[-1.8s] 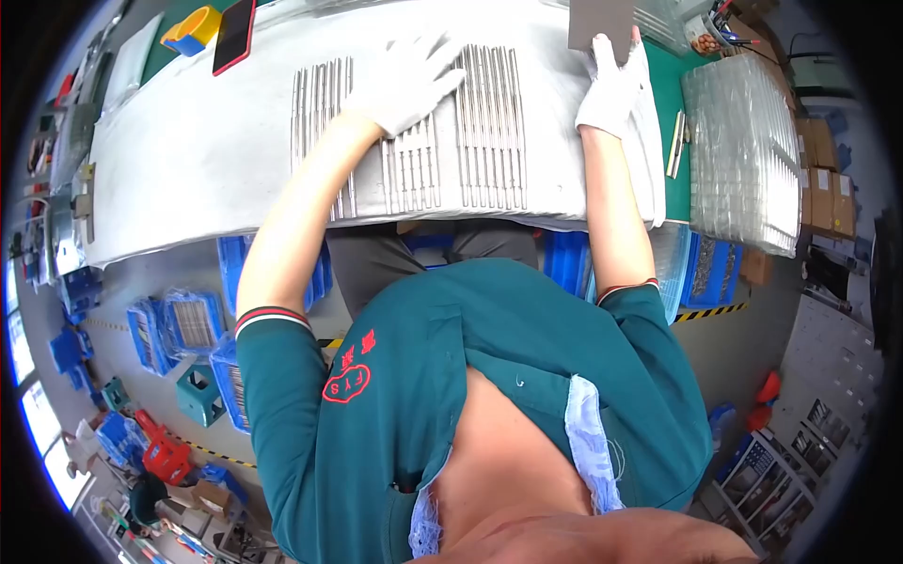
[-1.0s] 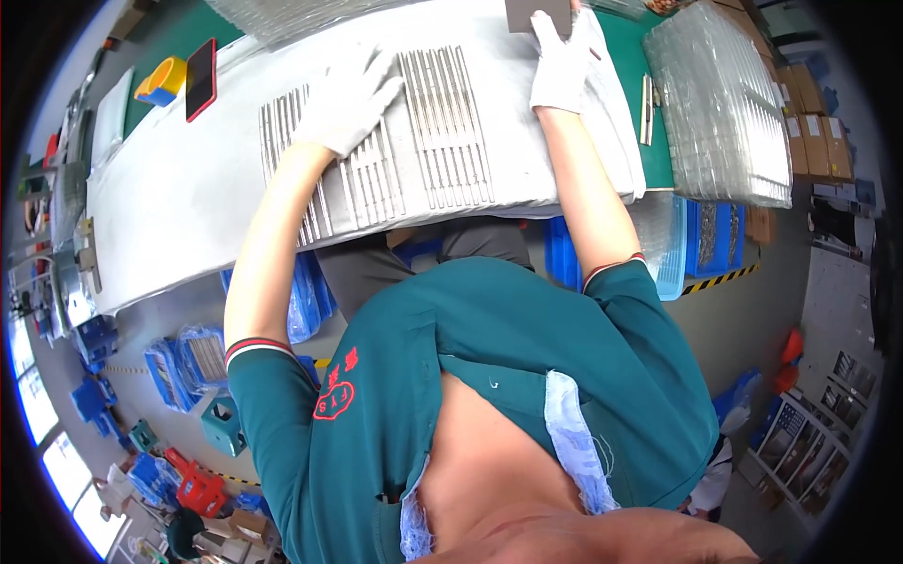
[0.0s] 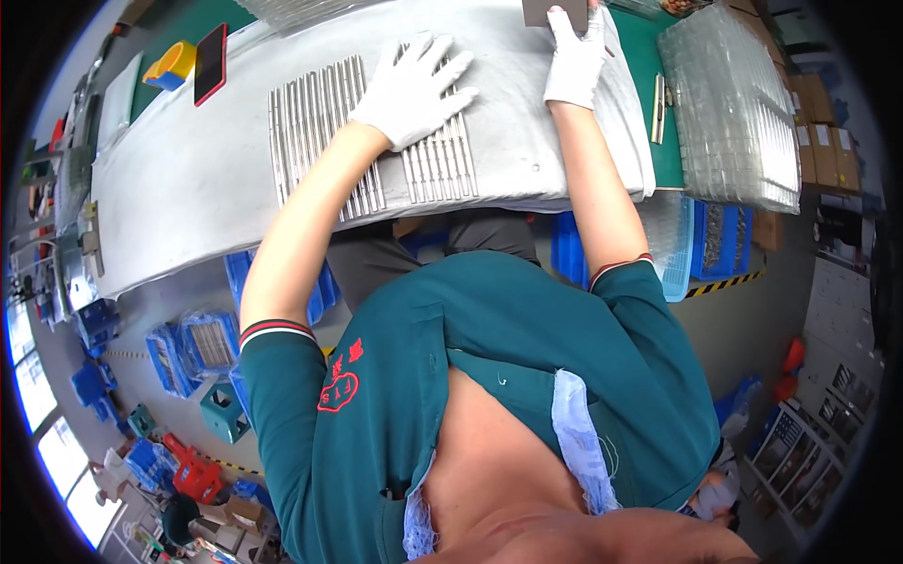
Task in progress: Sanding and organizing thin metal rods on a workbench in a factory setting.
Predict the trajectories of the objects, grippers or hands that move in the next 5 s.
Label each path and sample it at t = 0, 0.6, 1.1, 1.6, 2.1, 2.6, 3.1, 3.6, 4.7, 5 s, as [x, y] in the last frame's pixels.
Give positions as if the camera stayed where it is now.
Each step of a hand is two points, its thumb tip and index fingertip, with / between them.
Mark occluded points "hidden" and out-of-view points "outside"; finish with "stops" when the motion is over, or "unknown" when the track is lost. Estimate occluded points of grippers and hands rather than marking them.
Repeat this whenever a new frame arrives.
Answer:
dark grey sanding block: [555, 11] [549, 11] [552, 7] [554, 2] [549, 1] outside [553, 11] [544, 22] stops
batch of thin metal rods: [372, 133] [390, 130] [411, 127] [421, 123] [427, 122] [417, 126] [428, 125] [417, 124] [404, 123] [396, 128]
left hand: [460, 97]/[467, 57] [406, 87]/[392, 45] [325, 96]/[308, 57] [348, 70]/[322, 31] [412, 84]/[392, 41] [398, 93]/[382, 52] [448, 89]/[439, 47] [455, 98]/[452, 54] [482, 127]/[491, 84] [409, 114]/[416, 75]
right hand: [556, 13]/outside [549, 13]/outside [552, 12]/outside [551, 9]/outside [546, 9]/outside [556, 11]/outside [551, 9]/outside [547, 11]/[582, 1] [540, 8]/outside [538, 9]/outside

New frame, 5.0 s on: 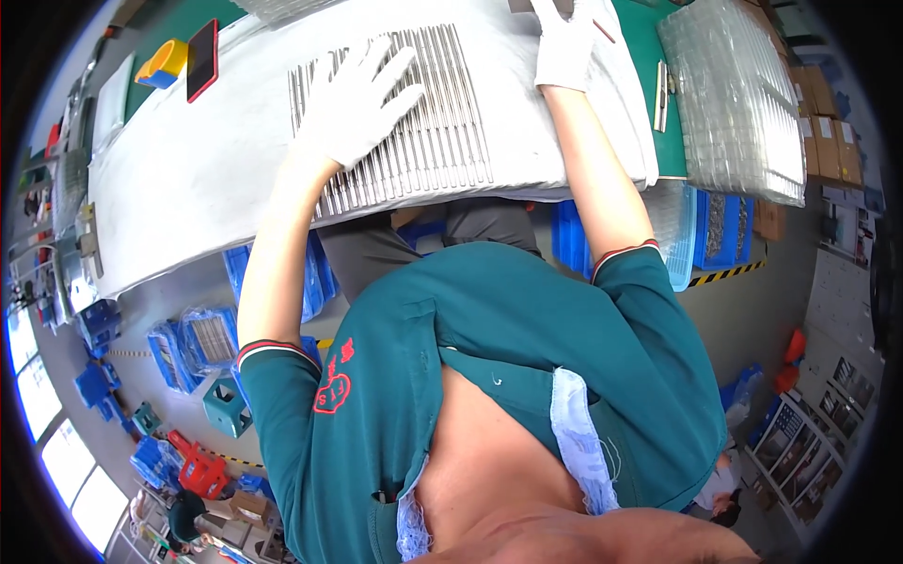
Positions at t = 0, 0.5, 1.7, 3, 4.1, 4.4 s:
dark grey sanding block: [536, 6] outside outside stops
batch of thin metal rods: [389, 118] [388, 116] [410, 111] [435, 103] [424, 108] [433, 105]
left hand: [403, 103]/[408, 63] [476, 194]/[466, 118] [456, 182]/[439, 107] [441, 178]/[419, 108] [418, 162]/[395, 105] [456, 157]/[435, 95]

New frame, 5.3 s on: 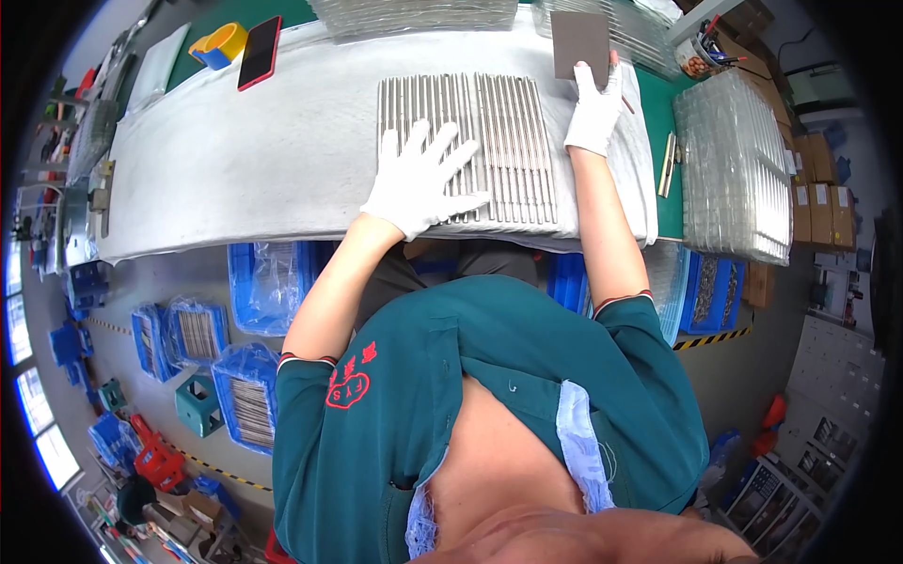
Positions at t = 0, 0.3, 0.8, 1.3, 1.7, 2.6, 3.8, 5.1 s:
dark grey sanding block: [580, 47] [577, 45] [580, 46] [577, 46] [552, 52] [485, 106] [462, 140] [443, 154]
batch of thin metal rods: [466, 148] [459, 149] [447, 148] [434, 149] stops
single thin metal rod: hidden hidden hidden [366, 154] [368, 152] [359, 152] [312, 154] [312, 154]
single thin metal rod: hidden hidden hidden hidden hidden hidden [400, 195] [405, 217]
left hand: [475, 200]/[468, 141] [507, 204]/[504, 140] [523, 217]/[527, 157] [379, 235]/[388, 260] [383, 208]/[394, 224] [346, 218]/[377, 214] [391, 233]/[413, 242] [398, 246]/[401, 225]
right hand: [577, 64]/[609, 51] [575, 61]/[606, 49] [577, 61]/[607, 50] [575, 62]/[603, 50] [558, 69]/[583, 50] [404, 67]/[401, 65] [465, 168]/[448, 115] [458, 193]/[433, 158]

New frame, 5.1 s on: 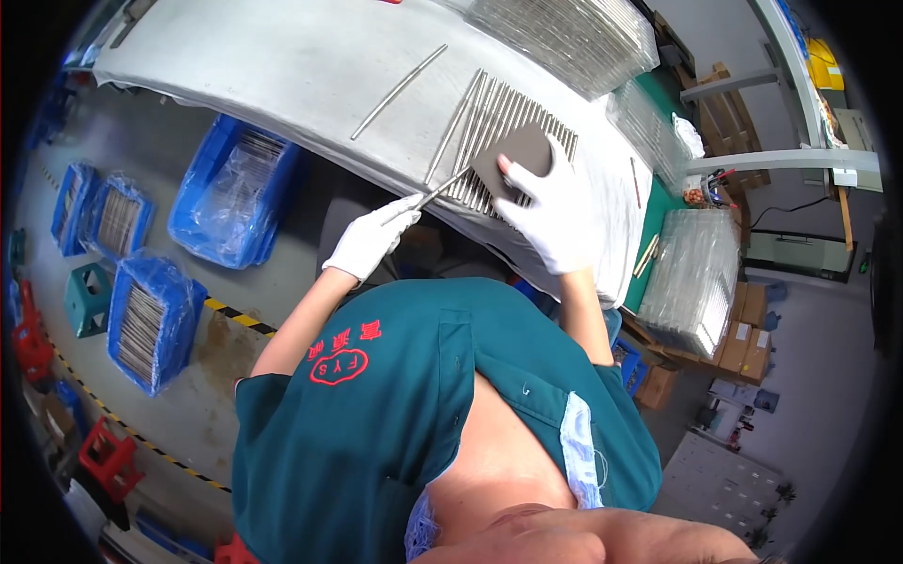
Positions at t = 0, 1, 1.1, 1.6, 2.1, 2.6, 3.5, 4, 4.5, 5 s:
dark grey sanding block: [512, 161] [535, 181] [529, 177] [506, 156] [512, 172] [506, 149] [508, 150] [530, 186] [511, 169] [601, 190]
right hand: [503, 198]/[504, 159] [521, 222]/[528, 180] [517, 217]/[523, 175] [500, 197]/[502, 159] [504, 210]/[509, 169] [498, 187]/[502, 148] [500, 196]/[504, 158] [519, 229]/[526, 183] [504, 207]/[504, 167] [575, 219]/[605, 182]

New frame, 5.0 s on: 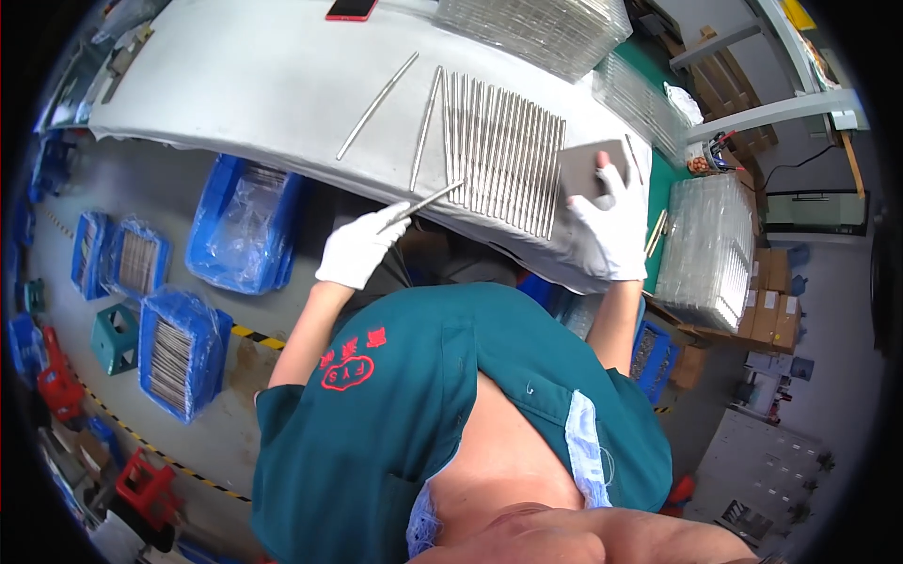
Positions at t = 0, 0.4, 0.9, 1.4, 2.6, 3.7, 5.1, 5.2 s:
dark grey sanding block: [591, 171] [617, 201] [625, 209] stops
batch of thin metal rods: [502, 154] [502, 154] [493, 145] [488, 148] [490, 146] [509, 153] [525, 153] [522, 151]
single thin metal rod: [420, 206] [394, 107] hidden hidden hidden hidden hidden hidden
left hand: [400, 230]/[402, 209] [392, 139]/[380, 118] [435, 121]/[414, 124] [399, 110]/[398, 96] [432, 205]/[429, 140] [430, 197]/[424, 136] [501, 220]/[512, 157] [498, 219]/[507, 160]
right hand: [571, 204]/[597, 162] [590, 214]/[623, 183] [497, 198]/[508, 157] [480, 192]/[486, 154] [441, 220]/[458, 161] [432, 212]/[470, 150] [503, 215]/[546, 174] [503, 216]/[546, 175]

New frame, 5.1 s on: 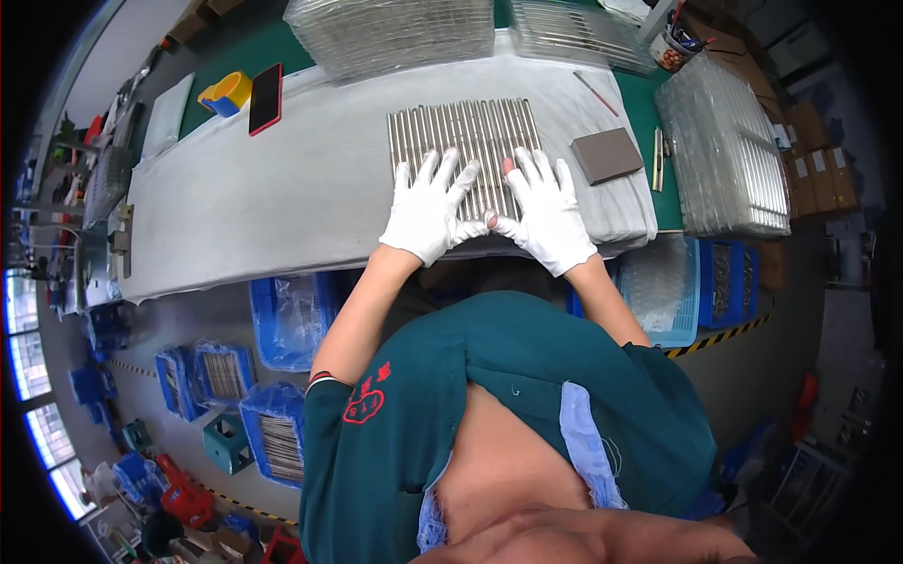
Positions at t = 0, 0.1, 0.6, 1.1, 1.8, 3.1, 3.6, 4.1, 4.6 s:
dark grey sanding block: [607, 155] [607, 155] [607, 155] [607, 155] [607, 155] [616, 153] [437, 105] [468, 89] [476, 108]
batch of thin metal rods: [464, 162] [463, 162] [449, 176] [429, 176] stops
left hand: [488, 229]/[470, 162] [486, 228]/[469, 166] [409, 233]/[388, 188] [404, 226]/[386, 194] unknown
right hand: [486, 224]/[510, 161] [487, 224]/[511, 162] [482, 224]/[492, 166] [458, 230]/[472, 164] [469, 233]/[480, 172] [626, 143]/[637, 123] [456, 72]/[467, 82] [478, 84]/[493, 71] [493, 120]/[477, 87]

